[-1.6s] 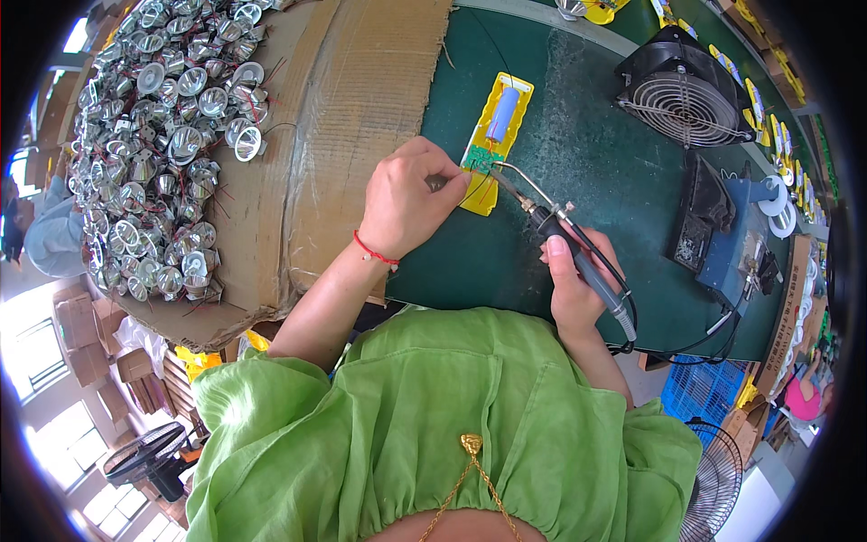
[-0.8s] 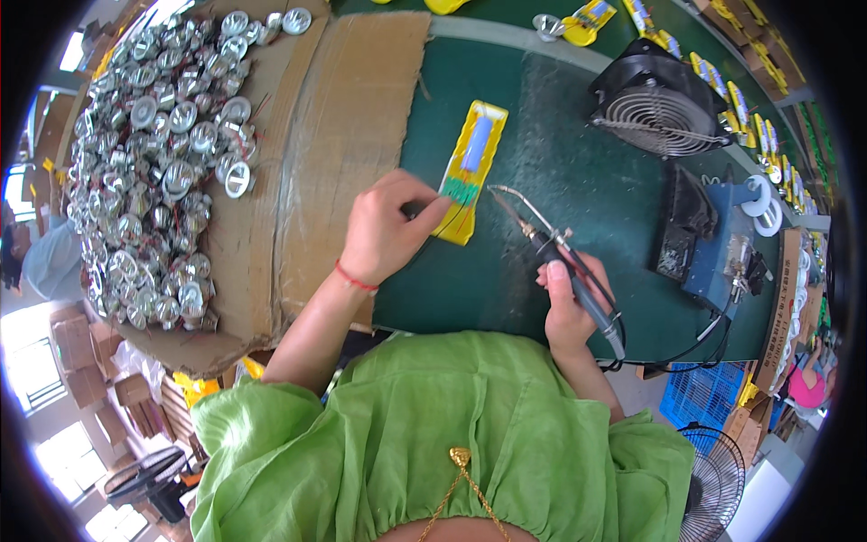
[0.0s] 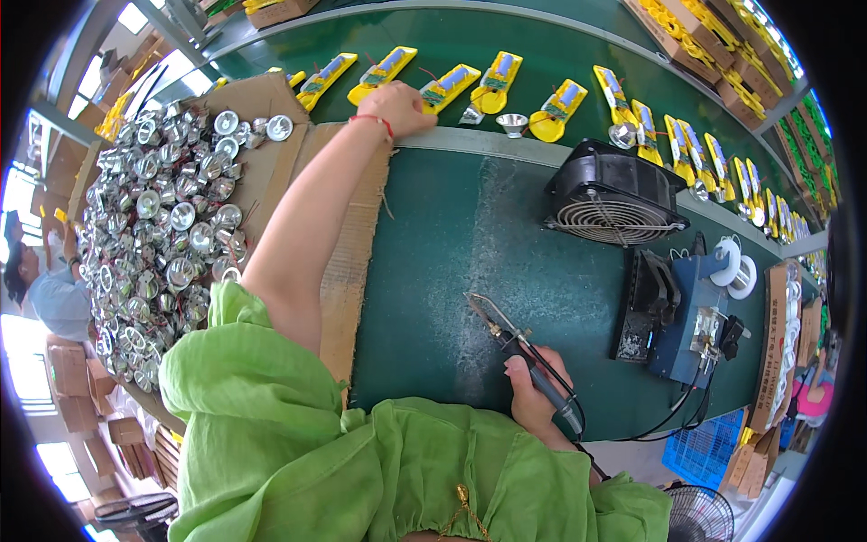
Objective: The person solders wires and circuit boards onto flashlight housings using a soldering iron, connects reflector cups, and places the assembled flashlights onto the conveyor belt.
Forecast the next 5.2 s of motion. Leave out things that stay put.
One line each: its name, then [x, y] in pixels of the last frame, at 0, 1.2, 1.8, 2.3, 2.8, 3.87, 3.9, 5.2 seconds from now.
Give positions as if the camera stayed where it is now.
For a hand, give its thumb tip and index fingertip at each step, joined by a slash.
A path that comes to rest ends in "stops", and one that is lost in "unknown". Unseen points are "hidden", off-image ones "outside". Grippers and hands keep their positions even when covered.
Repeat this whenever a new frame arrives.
soldering iron: [531, 363] [531, 357] [505, 357] [498, 346] [513, 352] [503, 359] [502, 359] [533, 348]
yellow flashlight housing: [447, 89] [433, 274] stops
silver reflector cup: hidden [346, 319] [391, 349] [392, 347] [392, 347] [402, 351] [401, 351] [477, 127]
left hand: [433, 128]/[413, 118] [344, 273]/[344, 272] [404, 297]/[398, 300] [410, 302]/[398, 306] [410, 301]/[399, 306] [417, 309]/[410, 312] [418, 309]/[410, 312] [433, 110]/[441, 83]
right hand: [511, 360]/[523, 349] [521, 359]/[531, 347] [490, 358]/[502, 345] [482, 345]/[492, 332] [500, 350]/[510, 336] [488, 354]/[499, 343] [488, 355]/[498, 344] [514, 345]/[526, 336]

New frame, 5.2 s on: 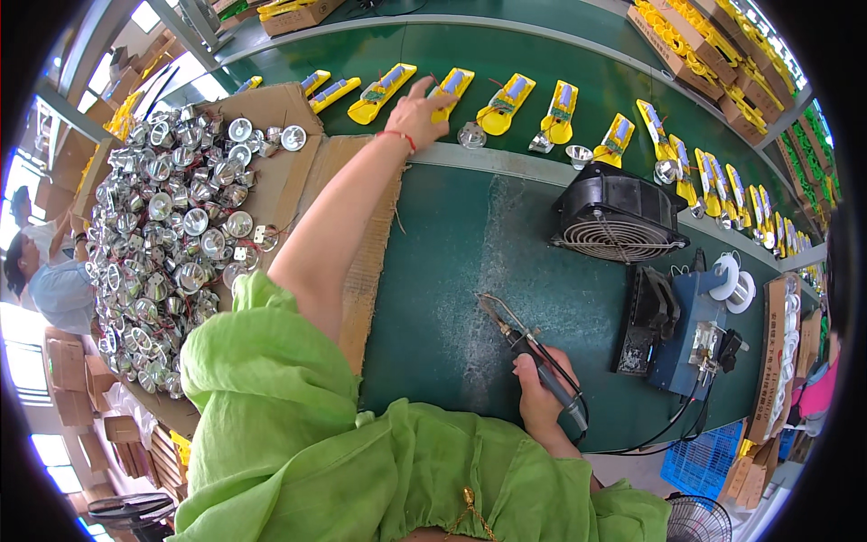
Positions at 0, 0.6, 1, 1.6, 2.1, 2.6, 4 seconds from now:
soldering iron: [536, 360] [543, 354] [544, 374] [507, 384] [520, 378] [508, 377] [539, 367]
yellow flashlight housing: [450, 93] [445, 297] stops
silver reflector cup: [266, 237] [316, 300] [360, 347] [395, 345] [393, 347] [393, 344] [436, 158]
left hand: [445, 126]/[453, 100] [294, 223]/[291, 209] [382, 300]/[377, 304] [423, 328]/[412, 329] [424, 329]/[412, 329] [425, 324]/[415, 327] [443, 108]/[416, 95]
right hand: [519, 358]/[530, 349] [536, 351]/[541, 341] [529, 379]/[546, 361] [491, 382]/[503, 371] [505, 377]/[517, 363] [491, 375]/[503, 362] [523, 366]/[535, 357]

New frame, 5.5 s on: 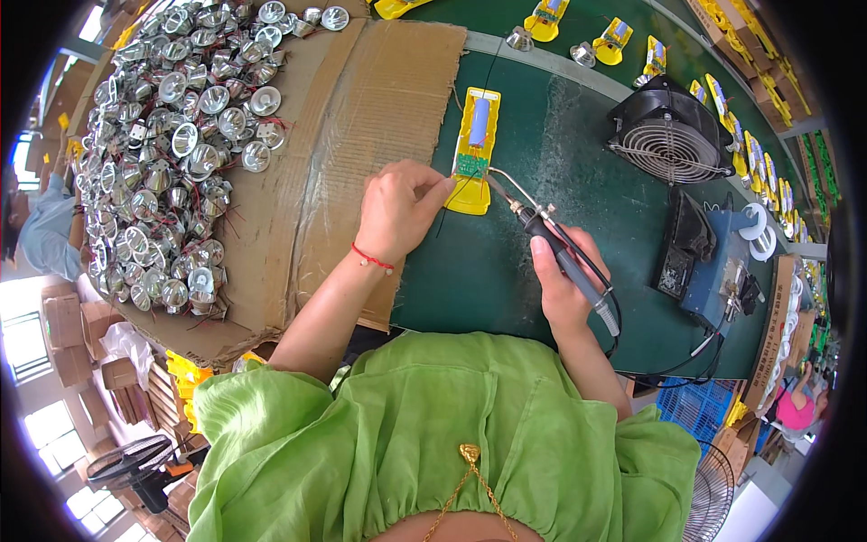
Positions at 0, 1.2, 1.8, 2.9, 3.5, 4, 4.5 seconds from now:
soldering iron: [553, 247] [549, 233] [548, 241] [580, 255] [589, 255] [588, 252] [562, 267]
yellow flashlight housing: [474, 150] [474, 150] [474, 150] [506, 34] [540, 11] stops
yellow flashlight housing: hidden hidden hidden outside [471, 84] [491, 167] [491, 167]
silver reflector cup: hidden hidden hidden [463, 78] [509, 21] stops
silver reflector cup: [270, 134] [270, 134] [270, 134] [270, 134] [270, 134] [266, 101] [438, 235]
left hand: [448, 186]/[440, 187] [455, 175]/[444, 184] [460, 192]/[452, 194] [475, 43]/[463, 40] [472, 142]/[446, 109] [280, 116]/[278, 107] [457, 200]/[452, 203]
right hand: [537, 242]/[550, 230] [534, 229]/[545, 218] [532, 237]/[543, 227] [566, 252]/[575, 244] [576, 252]/[581, 243] [581, 248]/[585, 239] [545, 265]/[560, 252]

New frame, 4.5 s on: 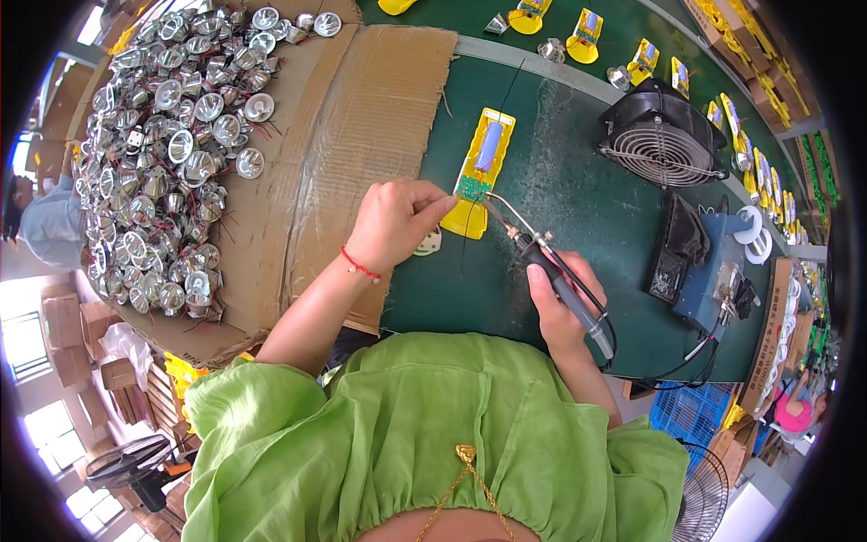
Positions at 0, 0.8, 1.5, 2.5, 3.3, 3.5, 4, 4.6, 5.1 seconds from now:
soldering iron: [550, 272] [556, 269] [564, 267] [570, 275] [546, 268] [544, 259] [556, 258] [578, 266] [571, 271]
yellow flashlight housing: [480, 172] [480, 172] [480, 172] [480, 172] [480, 172] [480, 172] [480, 172] [484, 168] [557, 18]
silver reflector cup: [427, 240] [429, 243] [428, 242] [422, 237] [435, 237] hidden hidden hidden [513, 22]
left hand: [446, 205]/[441, 209] [457, 206]/[449, 207] [455, 204]/[446, 206] [401, 225]/[391, 203] [446, 199]/[443, 191] [451, 196]/[446, 193] [453, 196]/[447, 197] [448, 198]/[439, 200] [471, 4]/outside
right hand: [533, 270]/[548, 257] [540, 266]/[551, 253] [551, 265]/[562, 253] [562, 274]/[571, 263] [532, 263]/[542, 252] [529, 255]/[539, 244] [543, 255]/[553, 245] [568, 262]/[576, 253] [556, 270]/[565, 261]

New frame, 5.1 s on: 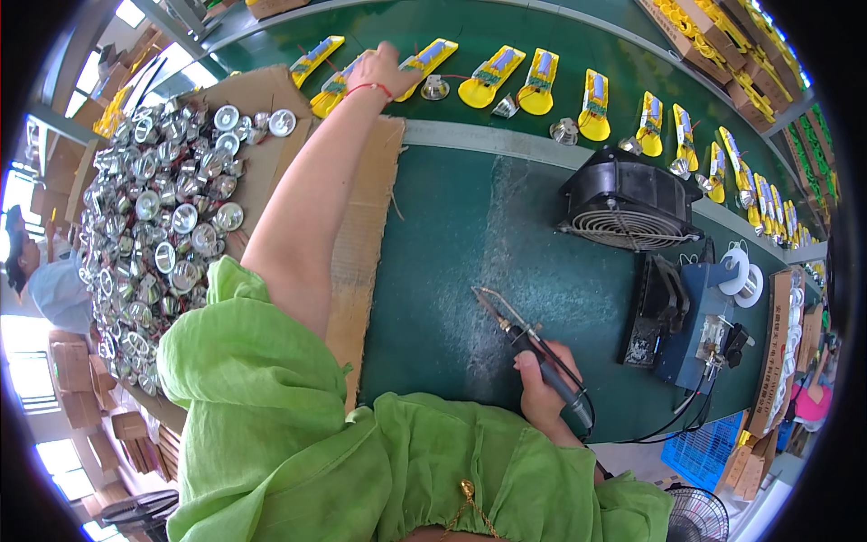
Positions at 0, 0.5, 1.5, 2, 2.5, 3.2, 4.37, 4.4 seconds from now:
soldering iron: [536, 355] [540, 353] [557, 347] [540, 357] [501, 368] [524, 370] [506, 374] [510, 375]
yellow flashlight housing: [421, 65] [428, 83] [435, 286] stops
silver reflector cup: hidden hidden hidden [363, 358] [391, 371] [391, 370] hidden hidden
left hand: [421, 77]/[396, 62] [405, 98]/[384, 95] [215, 152]/[201, 147] [379, 293]/[381, 297] [417, 319]/[407, 323] [418, 317]/[406, 320] [424, 327]/[419, 327] [424, 327]/[419, 327]
right hand: [520, 357]/[531, 344] [524, 352]/[534, 341] [544, 338]/[546, 327] [524, 359]/[536, 345] [485, 367]/[498, 356] [509, 369]/[521, 354] [492, 372]/[504, 359] [495, 372]/[507, 359]

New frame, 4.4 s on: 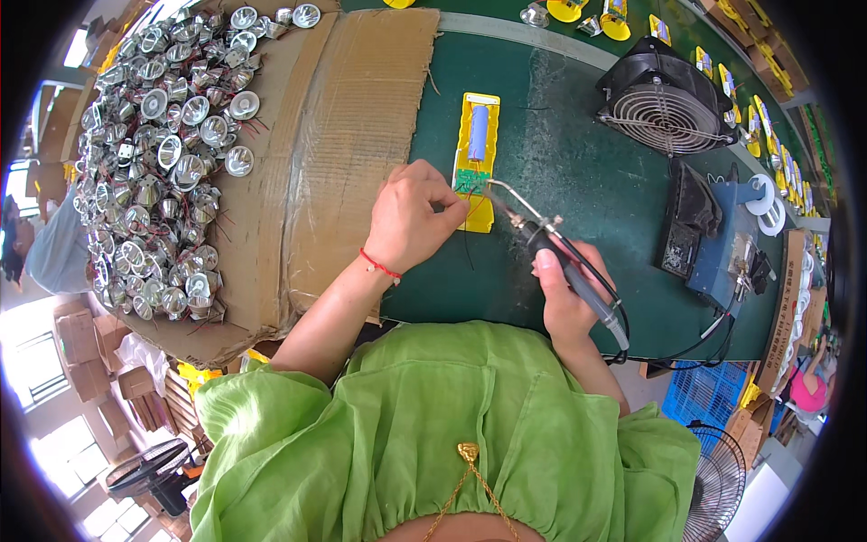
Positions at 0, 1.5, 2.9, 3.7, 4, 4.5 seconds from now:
soldering iron: [557, 259] [590, 245] [602, 233] [599, 239] [596, 237] [589, 240]
yellow flashlight housing: hidden [456, 21] [472, 139] stops
silver reflector cup: hidden hidden hidden [390, 39] [390, 39] [442, 74]
left hand: [460, 208]/[453, 210] [461, 64]/[446, 35] [113, 117]/[117, 116] [379, 286]/[354, 233] [352, 195]/[325, 149] [423, 85]/[412, 64]
right hand: [541, 254]/[553, 242] [576, 243]/[585, 233] [595, 230]/[595, 225] [591, 236]/[594, 224] [592, 236]/[593, 226] [584, 239]/[588, 229]

